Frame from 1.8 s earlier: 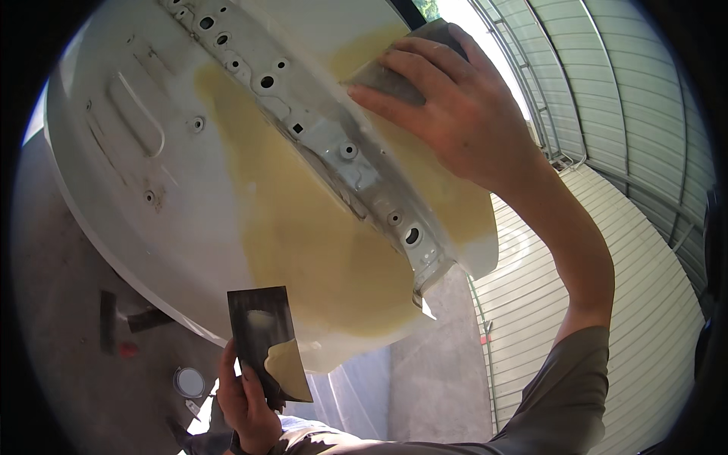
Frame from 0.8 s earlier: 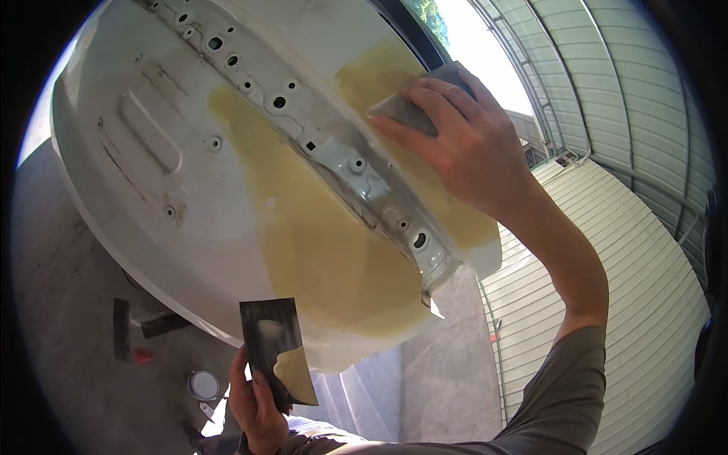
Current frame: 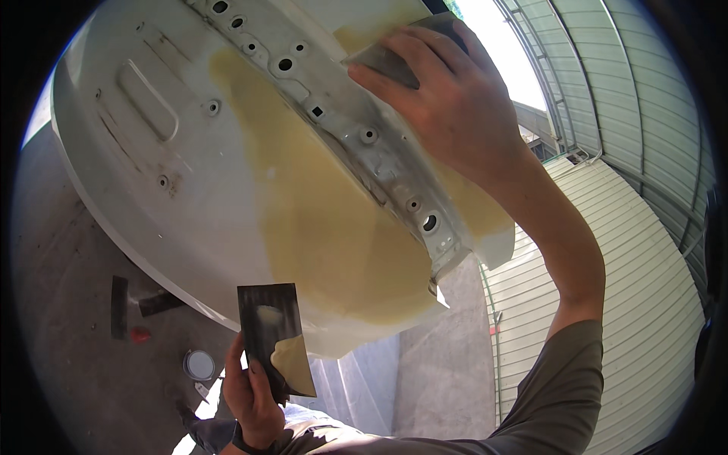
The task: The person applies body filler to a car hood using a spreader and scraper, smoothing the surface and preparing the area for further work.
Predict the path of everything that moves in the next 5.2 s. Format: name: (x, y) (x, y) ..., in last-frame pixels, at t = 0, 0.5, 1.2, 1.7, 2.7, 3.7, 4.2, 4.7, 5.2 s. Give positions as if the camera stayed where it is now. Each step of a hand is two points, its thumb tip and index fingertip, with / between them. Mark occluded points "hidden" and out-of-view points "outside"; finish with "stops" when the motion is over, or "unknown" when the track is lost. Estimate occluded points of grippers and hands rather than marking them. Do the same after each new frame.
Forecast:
dark rectangular scraper plate with yellow filler: (274, 340) (270, 338) (291, 347) (410, 314) (232, 275) (235, 273) (260, 284) (287, 294) (314, 308)
grey flexible metal spreader: (412, 57) (444, 105) (488, 191) (473, 303) (401, 43) (394, 33) (427, 92) (458, 151) (477, 188)
left hand: (250, 363)/(245, 333) (245, 364)/(236, 330) (264, 380)/(249, 333) (389, 364)/(376, 300) (199, 314)/(198, 269) (202, 311)/(205, 266) (232, 325)/(229, 279) (263, 341)/(255, 291) (296, 357)/(280, 303)
right hand: (400, 91)/(358, 72) (429, 140)/(397, 116) (466, 220)/(452, 201) (463, 342)/(459, 345) (384, 89)/(345, 65) (379, 81)/(337, 52) (412, 132)/(380, 105) (436, 184)/(416, 163) (453, 214)/(440, 197)

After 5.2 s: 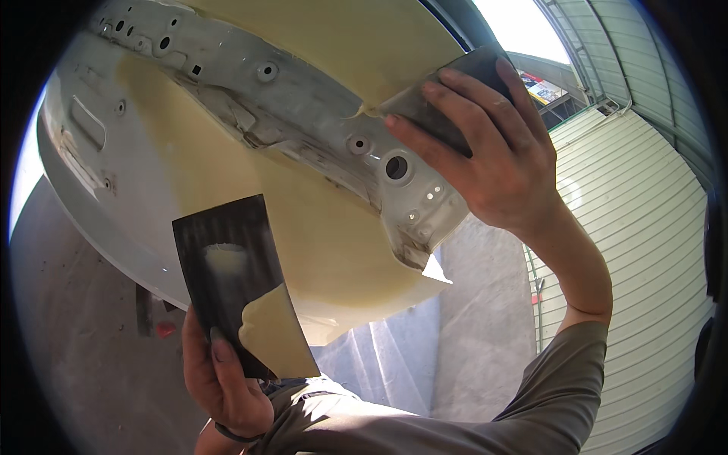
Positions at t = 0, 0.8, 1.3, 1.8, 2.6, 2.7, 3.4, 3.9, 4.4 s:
dark rectangular scraper plate with yellow filler: (240, 289) (338, 303) (405, 302) (406, 315) (257, 317) (261, 320) (216, 310) (209, 293) (199, 287)
grey flexible metal spreader: (453, 102) (493, 163) (503, 261) (481, 313) (417, 66) (450, 98) outside outside outside
left hand: (211, 347)/(204, 285) (311, 360)/(302, 298) (383, 334)/(370, 283) (366, 347)/(357, 280) (229, 375)/(219, 311) (231, 376)/(226, 315) (186, 355)/(184, 303) (169, 329)/(175, 282) (162, 324)/(170, 279)
right hand: (428, 148)/(395, 123) (470, 194)/(451, 177) (477, 294)/(480, 288) (462, 357)/(460, 362) (400, 127)/(360, 108) (423, 150)/(387, 131) (272, 28)/(218, 23) (285, 27)/(233, 17) (230, 16)/(192, 13)

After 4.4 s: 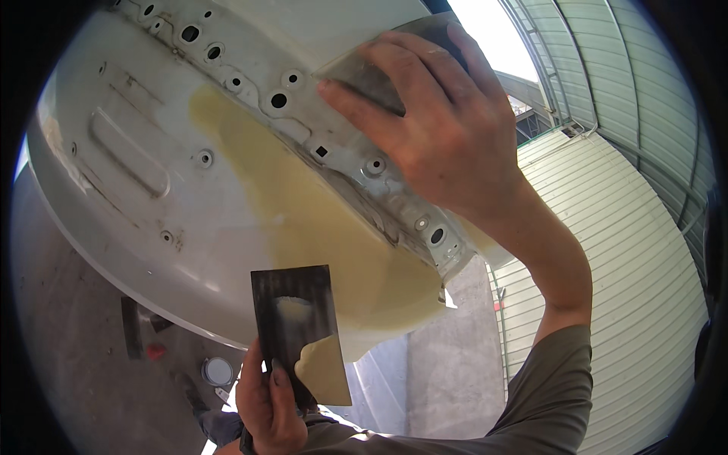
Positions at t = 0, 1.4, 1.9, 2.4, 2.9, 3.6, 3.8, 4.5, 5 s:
dark rectangular scraper plate with yellow filler: (300, 334) (343, 345) (364, 348) (381, 344) (411, 343) (442, 338) (440, 334) (319, 327) (331, 330)
grey flexible metal spreader: (398, 66) (469, 176) (487, 210) (491, 232) (496, 246) (471, 327) (490, 324) (487, 165) (511, 196)
left hand: (270, 372)/(261, 329) (320, 384)/(304, 341) (347, 385)/(329, 346) (369, 378)/(348, 342) (405, 376)/(392, 340) (436, 362)/(422, 324) (429, 361)/(413, 316) (301, 374)/(284, 322) (315, 375)/(296, 326)
right hand: (378, 123)/(334, 94) (445, 207)/(425, 187) (458, 235)/(451, 221) (468, 252)/(464, 244) (475, 264)/(471, 255) (460, 350)/(463, 351) (480, 350)/(481, 350) (473, 201)/(453, 191) (490, 224)/(479, 219)

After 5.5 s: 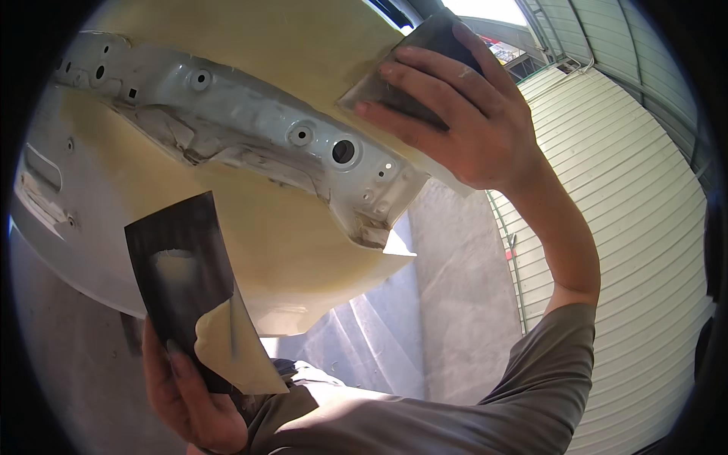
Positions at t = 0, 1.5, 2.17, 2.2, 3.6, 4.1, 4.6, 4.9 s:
dark rectangular scraper plate with yellow filler: (198, 298) (122, 264) (125, 263) (125, 263) (127, 269) (155, 273) (152, 277) (173, 282)
grey flexible metal spreader: (414, 77) outside outside outside outside (244, 3) (275, 23) (340, 59)
left hand: (161, 355)/(152, 301) (98, 316)/(102, 263) (97, 310)/(107, 260) (98, 309)/(108, 260) (101, 318)/(107, 271) (126, 320)/(132, 271) (121, 325)/(126, 274) (142, 335)/(140, 280)
right hand: (405, 121)/(368, 107) (200, 45)/(154, 46) (177, 34)/(136, 33) (176, 33)/(135, 32) (167, 41)/(139, 36) (236, 54)/(195, 46) (264, 82)/(219, 66) (320, 117)/(279, 94)

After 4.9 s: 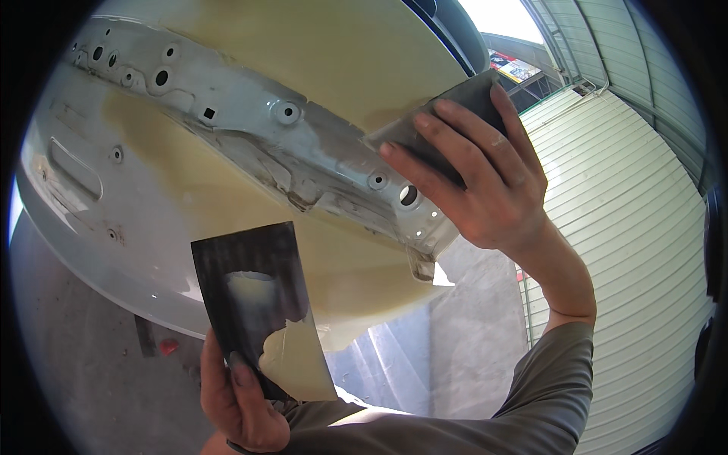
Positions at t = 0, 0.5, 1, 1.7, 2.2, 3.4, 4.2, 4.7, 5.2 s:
dark rectangular scraper plate with yellow filler: (259, 313) (328, 316) (344, 301) (187, 304) (197, 299) (254, 311) (293, 315) (326, 316) (352, 316)
grey flexible metal spreader: (444, 127) (491, 191) (449, 318) outside (264, 1) (386, 85) (458, 153) (478, 189) (489, 205)
left hand: (227, 367)/(217, 309) (300, 370)/(282, 314) (303, 353)/(296, 286) (161, 349)/(166, 292) (168, 338)/(176, 288) (227, 357)/(222, 304) (269, 358)/(257, 307) (309, 358)/(289, 310) (340, 360)/(318, 311)
right hand: (417, 174)/(389, 150) (470, 215)/(459, 200) (434, 353)/(420, 376) (232, 51)/(185, 45) (252, 63)/(209, 51) (372, 145)/(339, 123) (436, 192)/(419, 176) (453, 217)/(446, 205) (468, 226)/(462, 219)

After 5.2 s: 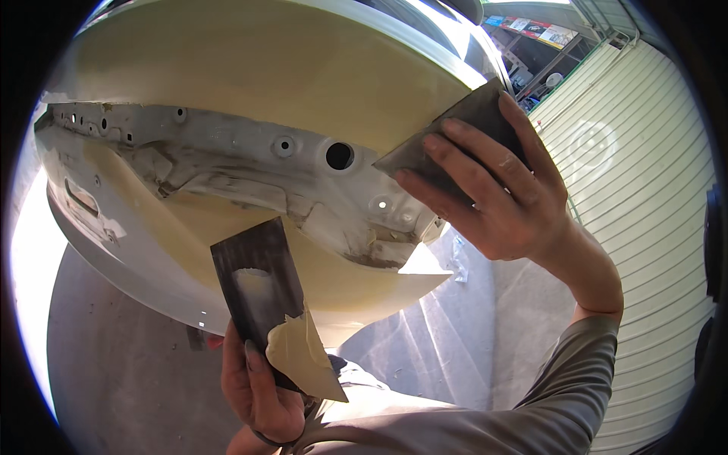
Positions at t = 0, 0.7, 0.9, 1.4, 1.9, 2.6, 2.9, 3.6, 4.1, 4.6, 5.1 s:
dark rectangular scraper plate with yellow filler: (273, 309) (309, 329) (356, 356) (322, 436) (211, 412) (79, 237) (72, 237) (86, 278) (76, 276) (84, 290) (118, 284)
grey flexible metal spreader: (455, 148) (487, 286) (398, 425) (425, 440) (378, 450) (106, 37) (51, 163) (53, 132) (68, 72) (96, 56) (157, 173)
left hand: (243, 355)/(237, 301) (265, 361)/(272, 309) (305, 374)/(326, 325) (268, 450)/(289, 405) (172, 423)/(183, 382) (65, 273)/(70, 225) (51, 250)/(72, 220) (66, 285)/(90, 256) (60, 282)/(87, 254) (64, 291)/(95, 261) (95, 285)/(120, 265)
right hand: (431, 187)/(406, 175) (464, 325)/(452, 316) (376, 453)/outside (401, 454)/outside outside/(369, 448) (99, 79)/(98, 28) (45, 213)/(35, 169) unknown

